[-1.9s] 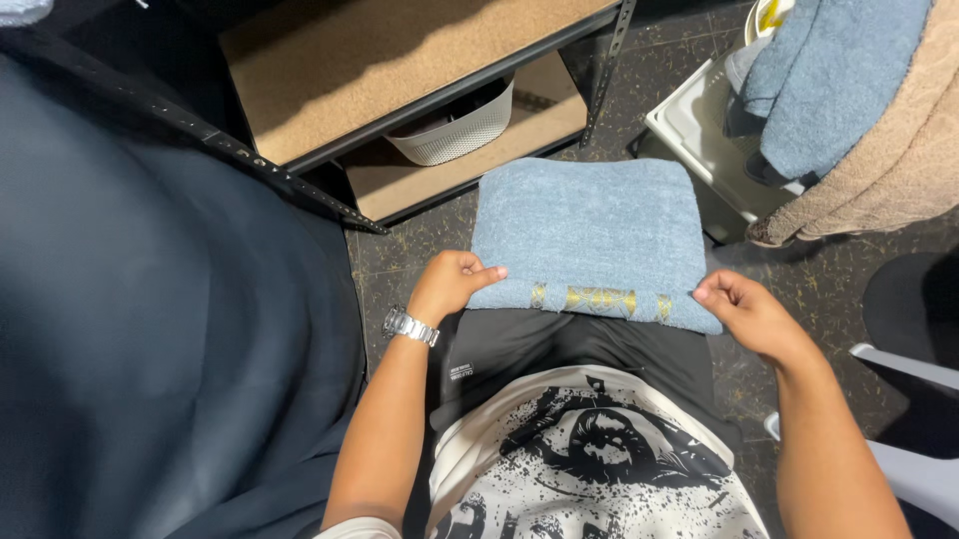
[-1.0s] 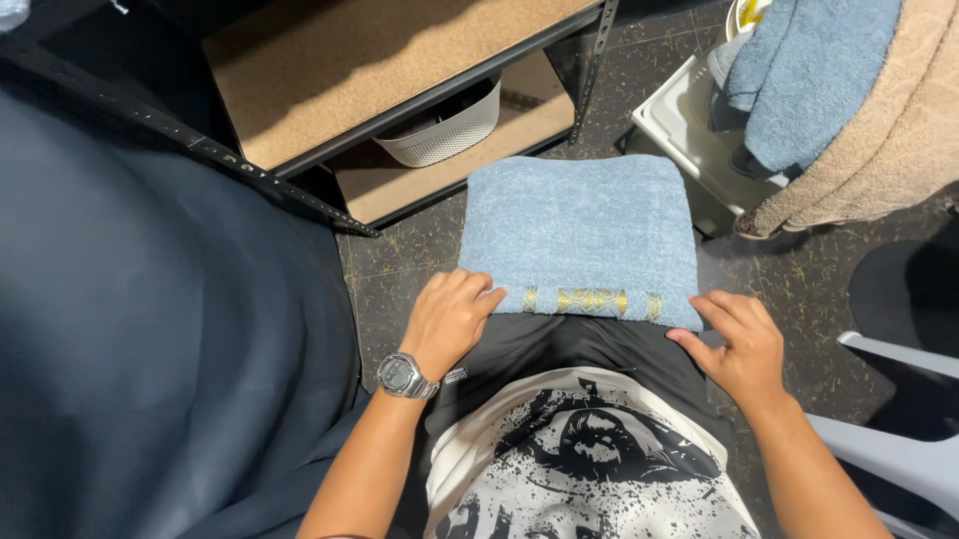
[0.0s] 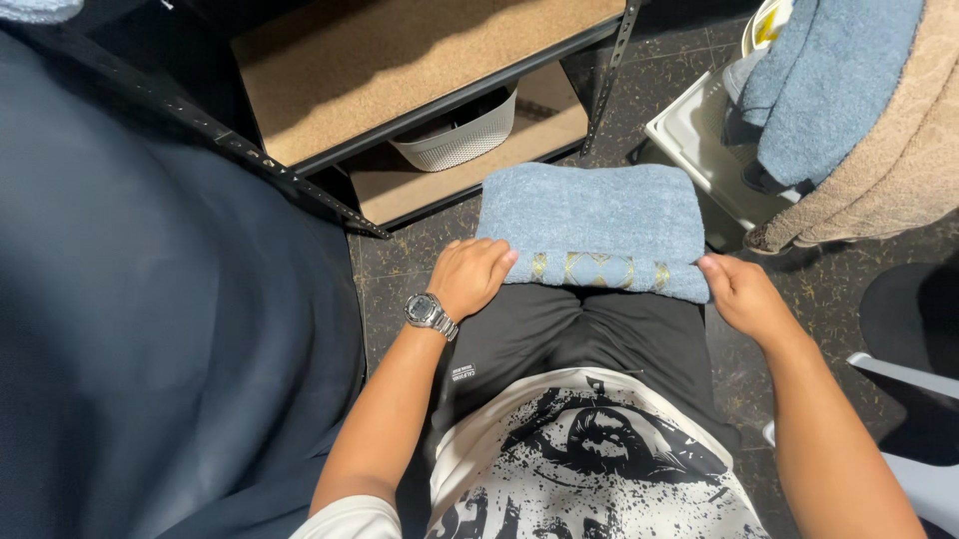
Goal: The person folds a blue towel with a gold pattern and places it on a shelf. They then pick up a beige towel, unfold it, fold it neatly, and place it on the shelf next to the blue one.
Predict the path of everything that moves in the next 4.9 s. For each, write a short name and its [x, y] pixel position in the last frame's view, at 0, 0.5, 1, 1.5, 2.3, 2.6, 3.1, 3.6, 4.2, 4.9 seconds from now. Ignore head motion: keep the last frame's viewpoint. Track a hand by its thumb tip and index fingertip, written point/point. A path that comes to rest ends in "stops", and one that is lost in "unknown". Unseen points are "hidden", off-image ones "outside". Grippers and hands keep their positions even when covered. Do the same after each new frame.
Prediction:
blue towel with gold pattern: [593, 234] [594, 228] [586, 230] [591, 221] [627, 164] [596, 240] [592, 239] [591, 239] [591, 234] [632, 115]
left hand: [513, 262]/[495, 278] [523, 259]/[523, 250] [567, 312]/[526, 255] [561, 278]/[525, 242] [543, 176]/[544, 157] [529, 296]/[529, 275] [544, 297]/[533, 276] [543, 307]/[534, 271] [551, 312]/[528, 262] [535, 130]/[554, 90]
right hand: [706, 269]/[707, 293] [695, 289]/[676, 270] [628, 319]/[668, 264] [625, 288]/[667, 256] [699, 213]/[727, 187] [647, 324]/[672, 285] [641, 324]/[674, 286] [648, 331]/[676, 291] [653, 315]/[671, 286] [726, 116]/[732, 121]

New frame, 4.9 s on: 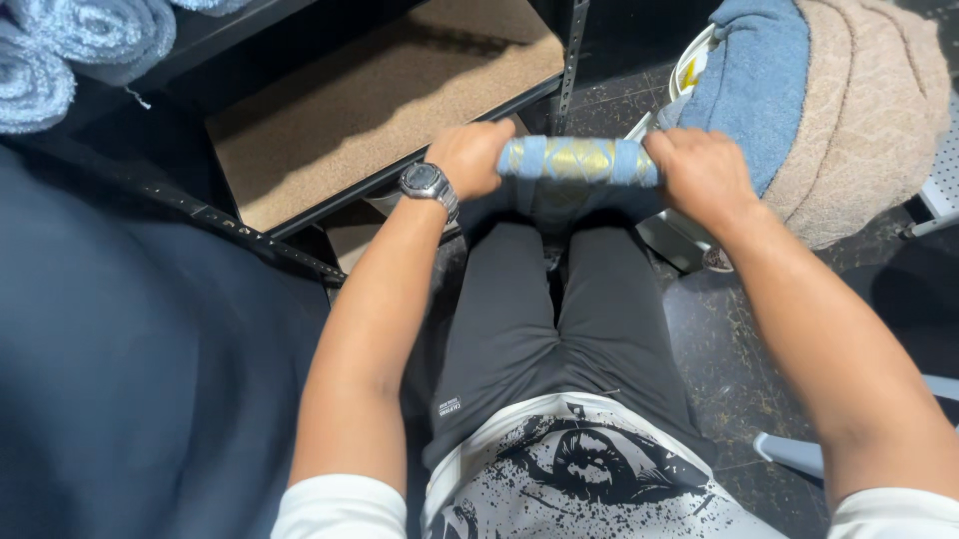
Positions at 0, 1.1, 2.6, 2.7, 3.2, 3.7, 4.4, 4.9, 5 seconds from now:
blue towel with gold pattern: [577, 165] [563, 279] [561, 269] [560, 274] [563, 278] [560, 268] [558, 259] stops
left hand: [493, 184]/[506, 148] [544, 354]/[530, 318] [546, 281]/[517, 299] [545, 293]/[516, 309] [545, 342]/[531, 317] [545, 304]/[519, 287] [527, 260]/[520, 262] [551, 335]/[521, 272] [548, 333]/[519, 267]
right hand: [658, 160]/[664, 165] [646, 363]/[645, 327] [628, 291]/[640, 313] [627, 302]/[640, 322] [622, 352]/[638, 320] [598, 319]/[623, 286] [607, 274]/[632, 263] [595, 333]/[623, 271] [596, 332]/[621, 266]

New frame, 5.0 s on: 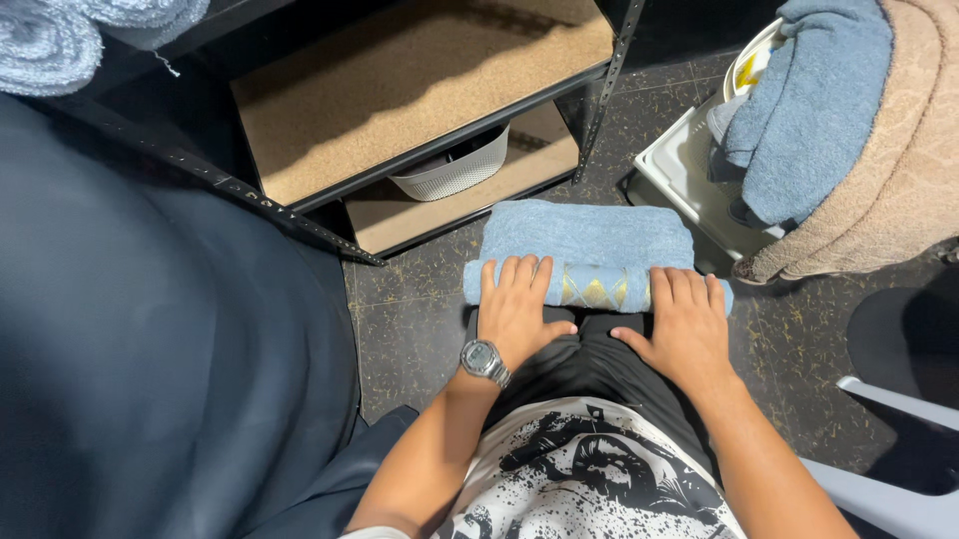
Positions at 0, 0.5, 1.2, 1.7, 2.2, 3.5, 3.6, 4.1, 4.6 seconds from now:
blue towel with gold pattern: [592, 260] [598, 238] [629, 212] [601, 277] [599, 276] [624, 269] [628, 267] [642, 251] [634, 255]
left hand: [573, 338]/[549, 268] [544, 278]/[556, 228] [553, 230]/[566, 195] [541, 344]/[551, 297] [573, 330]/[562, 303] [592, 348]/[584, 275] [584, 352]/[589, 265] [627, 257]/[600, 236] [603, 287]/[590, 252]
right hand: [622, 341]/[656, 277] [653, 283]/[653, 238] [704, 261]/[719, 217] [668, 367]/[674, 326] [645, 348]/[658, 317] [638, 362]/[683, 297] [641, 353]/[685, 290] [658, 292]/[700, 277] [663, 300]/[690, 279]

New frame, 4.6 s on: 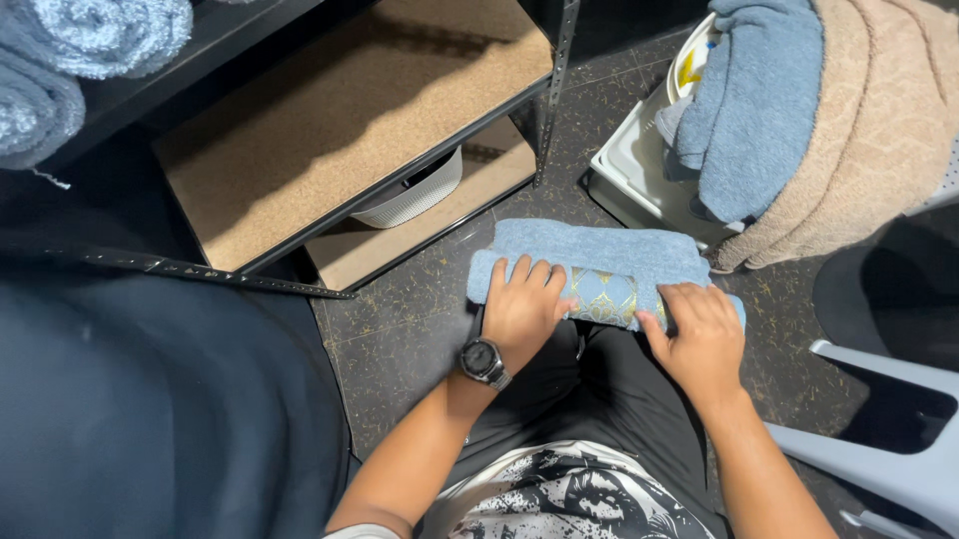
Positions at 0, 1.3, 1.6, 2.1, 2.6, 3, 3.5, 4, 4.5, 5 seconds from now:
blue towel with gold pattern: [602, 277] [564, 155] [579, 215] [568, 300] [567, 312] [568, 317] [570, 299] [571, 283] [576, 291] [574, 272]
left hand: [576, 313]/[559, 280] [500, 192]/[501, 145] [507, 252]/[515, 205] [515, 362]/[528, 307] [548, 399]/[545, 346] [558, 401]/[523, 349] [531, 334]/[501, 316] [528, 286]/[502, 293] [550, 350]/[513, 298] [528, 327]/[511, 267]
right hand: [637, 320]/[661, 295] [636, 188]/[639, 130] [655, 251]/[665, 203] [634, 369]/[642, 311] [627, 380]/[648, 334] [619, 394]/[643, 339] [616, 338]/[636, 304] [620, 286]/[638, 282] [611, 367]/[647, 300] [625, 339]/[628, 268]

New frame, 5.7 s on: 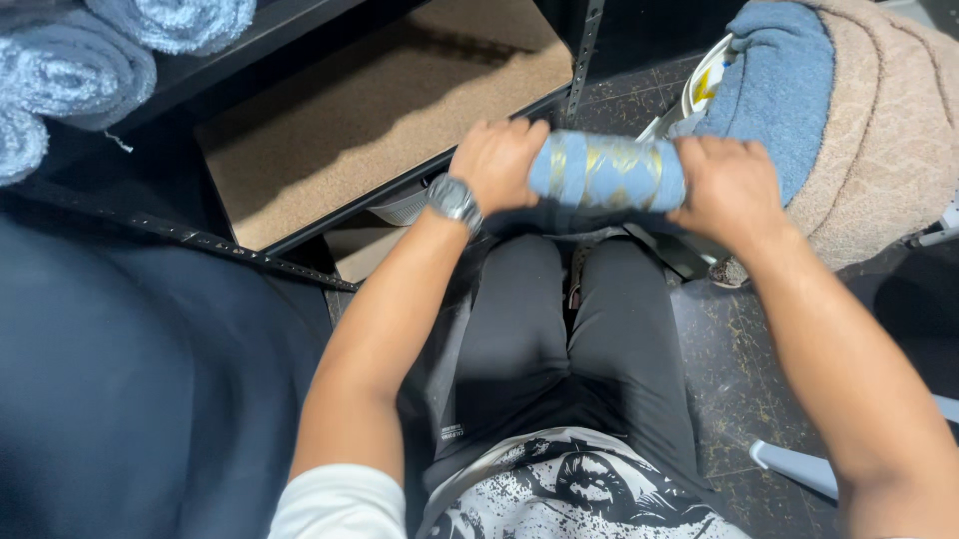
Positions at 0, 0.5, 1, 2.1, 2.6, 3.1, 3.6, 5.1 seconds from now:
blue towel with gold pattern: [607, 172] [585, 304] [583, 303] [581, 278] [580, 285] [579, 268] [585, 266] [595, 301]
left hand: [532, 204]/[543, 145] [511, 364]/[522, 311] [551, 343]/[540, 320] [553, 264]/[531, 271] [563, 372]/[530, 288] [565, 284]/[523, 266] [556, 254]/[535, 249] [553, 299]/[543, 274]
right hand: [669, 222]/[682, 153] [653, 389]/[653, 326] [612, 363]/[639, 329] [620, 270]/[652, 282] [611, 362]/[654, 303] [618, 309]/[642, 268] [636, 270]/[652, 258] [641, 300]/[654, 267]

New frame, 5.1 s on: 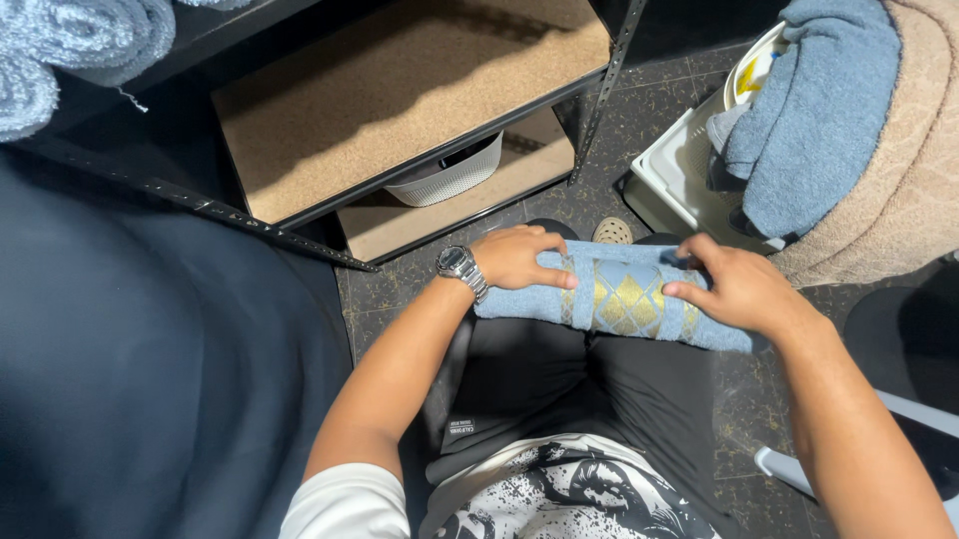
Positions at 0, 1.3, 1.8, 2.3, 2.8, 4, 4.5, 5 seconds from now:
blue towel with gold pattern: [619, 296] [638, 272] [654, 251] [679, 225] [648, 243] outside outside outside
left hand: [576, 292]/[565, 265] [622, 249]/[577, 246] [637, 227]/[597, 250] [596, 180]/[628, 216] [653, 201]/[637, 180] outside outside outside
right hand: [667, 299]/[683, 265] [602, 342]/[619, 320] [587, 255]/[643, 278] [672, 297]/[652, 261] [662, 320]/[648, 311] outside outside outside

